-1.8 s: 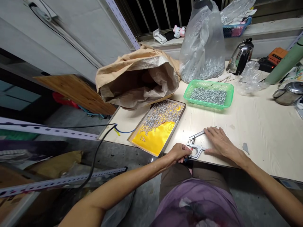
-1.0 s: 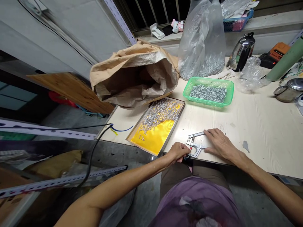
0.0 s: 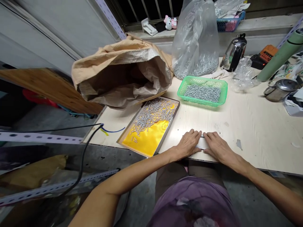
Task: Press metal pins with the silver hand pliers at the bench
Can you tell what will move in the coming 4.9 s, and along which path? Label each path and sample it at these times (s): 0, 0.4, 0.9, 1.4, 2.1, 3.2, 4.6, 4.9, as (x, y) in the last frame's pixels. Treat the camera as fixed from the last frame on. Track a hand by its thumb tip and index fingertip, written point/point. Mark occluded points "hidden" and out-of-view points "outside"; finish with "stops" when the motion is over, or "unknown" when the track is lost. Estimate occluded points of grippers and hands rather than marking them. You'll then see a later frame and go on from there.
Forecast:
silver hand pliers: (200, 143) (200, 143) (197, 136) (194, 129) (190, 142) (190, 141) (191, 142) (191, 143)
small metal pin: hidden hidden hidden hidden hidden (165, 132) (184, 146) hidden
left hand: (199, 149)/(202, 134) (201, 144)/(199, 141) (203, 147)/(203, 136) (213, 161)/(209, 147) (165, 132)/(168, 130) (165, 135)/(165, 135) (186, 150)/(183, 153) (187, 146)/(183, 148)
right hand: (204, 147)/(201, 134) (207, 141)/(204, 142) (205, 136)/(202, 130) (185, 146)/(185, 147) (199, 96)/(196, 88) (206, 144)/(201, 140) (200, 147)/(195, 128) (200, 144)/(193, 131)

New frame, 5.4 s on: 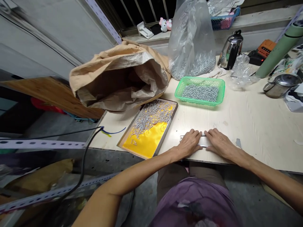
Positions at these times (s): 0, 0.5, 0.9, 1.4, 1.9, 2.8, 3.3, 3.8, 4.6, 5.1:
silver hand pliers: (200, 141) (201, 138) (189, 141) (192, 134) (187, 145) (190, 144) (190, 145) (190, 145) (198, 145) (200, 145)
left hand: (200, 147)/(201, 136) (202, 142)/(201, 135) (212, 160)/(212, 148) (200, 152)/(201, 145) (160, 120)/(161, 120) (184, 149)/(183, 151) (184, 152)/(182, 154) (184, 152)/(183, 154) (200, 151)/(203, 135) (200, 146)/(199, 145)
right hand: (207, 146)/(204, 136) (205, 140)/(204, 134) (198, 128)/(196, 126) (178, 145)/(178, 147) (198, 100)/(194, 89) (203, 150)/(199, 149) (205, 150)/(200, 148) (201, 151)/(197, 128) (204, 152)/(202, 137) (206, 144)/(205, 146)

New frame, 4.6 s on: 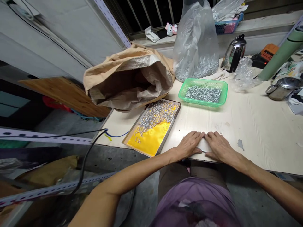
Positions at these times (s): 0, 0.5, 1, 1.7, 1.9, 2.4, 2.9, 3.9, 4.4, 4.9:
silver hand pliers: (200, 144) (202, 144) (191, 140) (192, 134) (191, 147) (184, 145) (187, 145) (194, 144) (198, 138) (191, 144)
left hand: (202, 151)/(205, 135) (201, 146)/(201, 145) (207, 158)/(209, 146) (193, 149)/(196, 143) (185, 142)/(189, 137) (160, 121)/(160, 124) (158, 122)/(159, 124) (188, 142)/(190, 143) (202, 146)/(200, 150) (187, 146)/(184, 147)
right hand: (206, 152)/(204, 137) (208, 144)/(207, 146) (208, 133)/(207, 132) (175, 145)/(177, 148) (181, 117)/(180, 118) (198, 130)/(196, 126) (199, 144)/(197, 145) (210, 142)/(205, 140) (217, 149)/(212, 149) (208, 149)/(203, 148)

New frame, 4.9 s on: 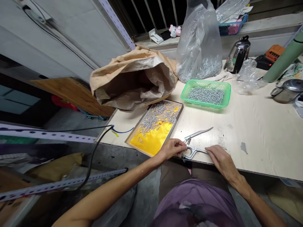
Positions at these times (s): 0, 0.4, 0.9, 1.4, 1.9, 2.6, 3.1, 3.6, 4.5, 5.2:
silver hand pliers: (193, 146) (189, 147) (187, 144) (189, 144) (190, 144) (191, 144) (200, 141) (205, 140) (188, 145) (188, 138)
left hand: (188, 147)/(186, 149) (188, 150)/(185, 153) (188, 149)/(182, 155) (188, 151)/(184, 154) (188, 152)/(184, 155) (186, 148)/(184, 149) (198, 148)/(201, 132) (204, 147)/(203, 141) (216, 168)/(215, 149) (206, 177)/(206, 170)
right hand: (210, 151)/(204, 150) (203, 153)/(199, 152) (200, 145)/(199, 144) (202, 146)/(198, 145) (199, 150)/(194, 130) (200, 146)/(198, 138) (210, 146)/(206, 138) (209, 146)/(209, 140) (204, 136)/(200, 132) (180, 147)/(182, 149)

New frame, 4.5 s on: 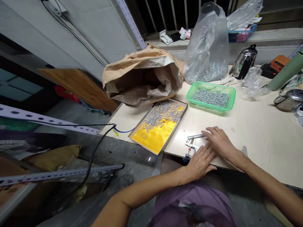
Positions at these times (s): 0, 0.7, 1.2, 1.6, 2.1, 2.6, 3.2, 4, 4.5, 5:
silver hand pliers: (194, 143) (194, 137) (176, 148) (176, 148) (176, 148) (177, 151) (195, 145) (196, 146) (197, 145) (198, 145)
small metal pin: hidden hidden hidden (162, 124) (155, 130) (182, 144) (188, 148) (187, 149) (187, 150) hidden
left hand: (217, 170)/(218, 151) (207, 177)/(207, 170) (162, 125)/(162, 127) (163, 124)/(163, 126) (153, 129)/(154, 130) (183, 143)/(181, 146) (188, 150)/(185, 153) (189, 152)/(184, 154) (189, 151)/(184, 154) (190, 149)/(189, 147)
right hand: (207, 137)/(203, 133) (182, 146)/(184, 148) (206, 100)/(206, 93) (175, 128)/(171, 128) (152, 128)/(157, 134) (191, 136)/(191, 139) (204, 152)/(201, 151) (203, 150)/(201, 134) (203, 151)/(203, 137) (204, 149)/(201, 141)

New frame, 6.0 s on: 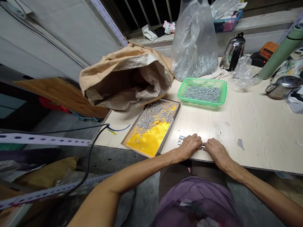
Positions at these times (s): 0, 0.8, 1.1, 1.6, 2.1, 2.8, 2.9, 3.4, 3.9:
silver hand pliers: (201, 145) (192, 138) (190, 139) (188, 146) (190, 143) stops
left hand: (202, 147)/(198, 147) (209, 181)/(208, 170) (149, 148)/(150, 149) (139, 143)/(140, 146) (184, 148)/(183, 150) (187, 150)/(183, 153) (187, 151)/(183, 153) (182, 151)/(182, 151) (183, 149)/(182, 149)
right hand: (205, 146)/(205, 150) (179, 149)/(181, 151) (177, 143)/(178, 146) (190, 133)/(186, 130) (201, 148)/(203, 151) stops

